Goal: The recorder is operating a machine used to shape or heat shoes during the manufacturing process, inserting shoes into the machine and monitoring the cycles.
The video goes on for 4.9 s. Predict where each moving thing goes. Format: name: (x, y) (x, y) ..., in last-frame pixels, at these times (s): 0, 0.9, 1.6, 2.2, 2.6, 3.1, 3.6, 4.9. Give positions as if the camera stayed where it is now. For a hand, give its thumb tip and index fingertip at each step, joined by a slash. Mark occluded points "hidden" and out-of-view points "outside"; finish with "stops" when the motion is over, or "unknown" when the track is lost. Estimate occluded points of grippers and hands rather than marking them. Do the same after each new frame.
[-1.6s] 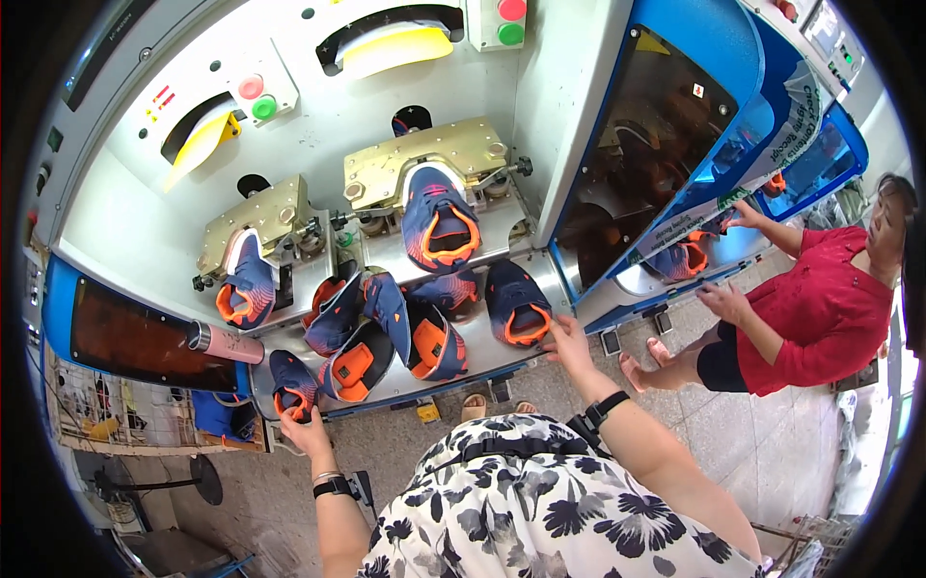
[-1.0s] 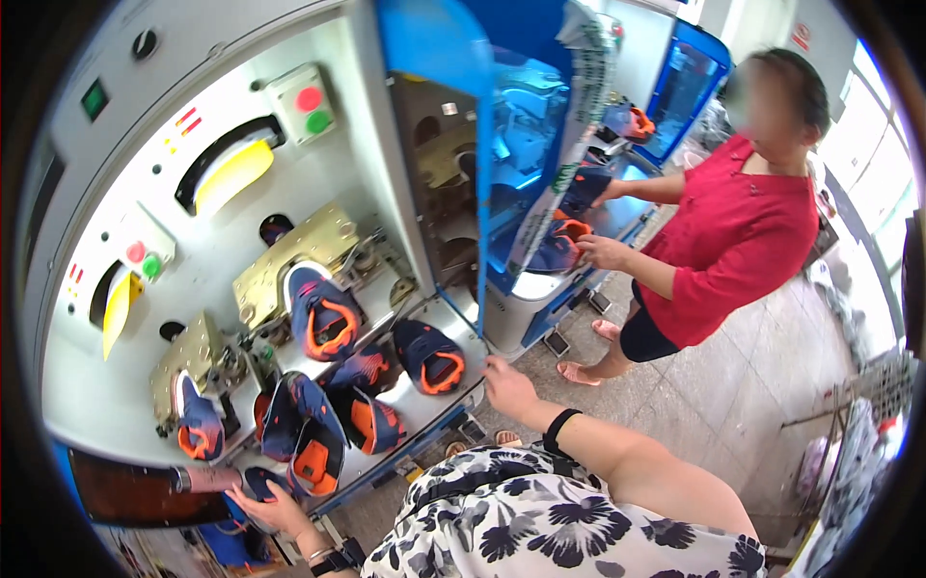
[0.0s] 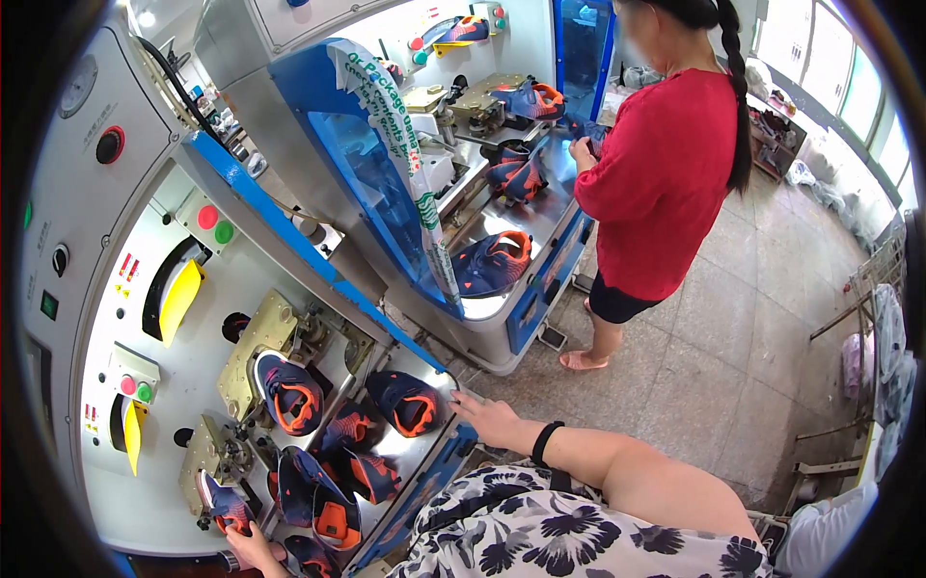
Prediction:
navy and orange shoe upper: (226, 506) (230, 506) (231, 503) (230, 505) (230, 505) (230, 504) (232, 502) (233, 531)
left hand: (248, 526)/(234, 527) (264, 521)/(241, 517) (262, 524)/(247, 514) (268, 533)/(240, 524) (269, 532)/(239, 523) (269, 531)/(239, 522) (271, 532)/(240, 523) outside
right hand: (484, 427)/(454, 403) (482, 428)/(449, 404) (480, 424)/(446, 406) (485, 423)/(448, 405) (483, 421)/(447, 405) (484, 421)/(447, 405) (486, 422)/(447, 405) (429, 577)/(422, 573)

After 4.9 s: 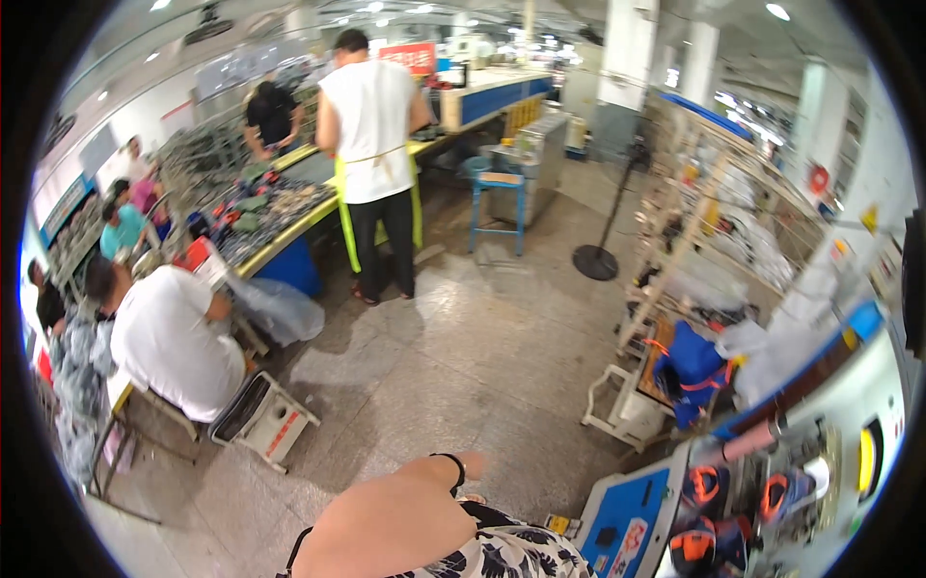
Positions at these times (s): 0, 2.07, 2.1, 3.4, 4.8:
left hand: (479, 476)/(473, 472) (415, 458)/(412, 460) (416, 458)/(411, 460) (421, 458)/(418, 457) (457, 457)/(453, 452)
right hand: (606, 533)/(611, 529) (620, 513)/(629, 511) (620, 514)/(629, 512) outside outside

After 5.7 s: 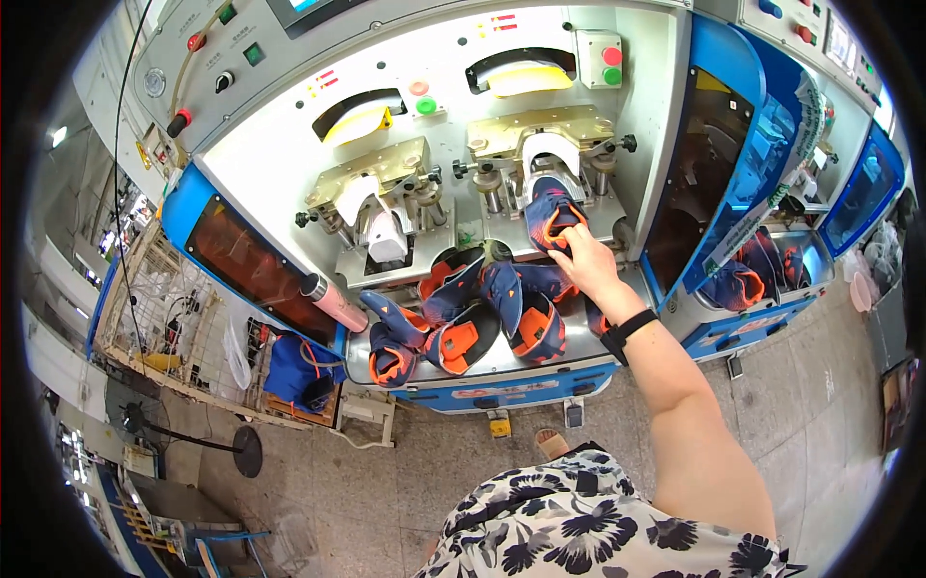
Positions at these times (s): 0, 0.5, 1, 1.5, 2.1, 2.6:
navy and orange shoe upper: (553, 215) (629, 229) (628, 322) (632, 311) (617, 296) (628, 301)
left hand: (452, 529)/(447, 531) (448, 528)/(444, 530) (434, 519)/(432, 519) (443, 533)/(436, 534) (453, 539)/(449, 539) (458, 543)/(455, 542)
right hand: (551, 254)/(563, 235) (630, 266)/(646, 263) (630, 377)/(638, 363) (629, 369)/(639, 355) (616, 333)/(627, 316) (578, 334)/(582, 311)

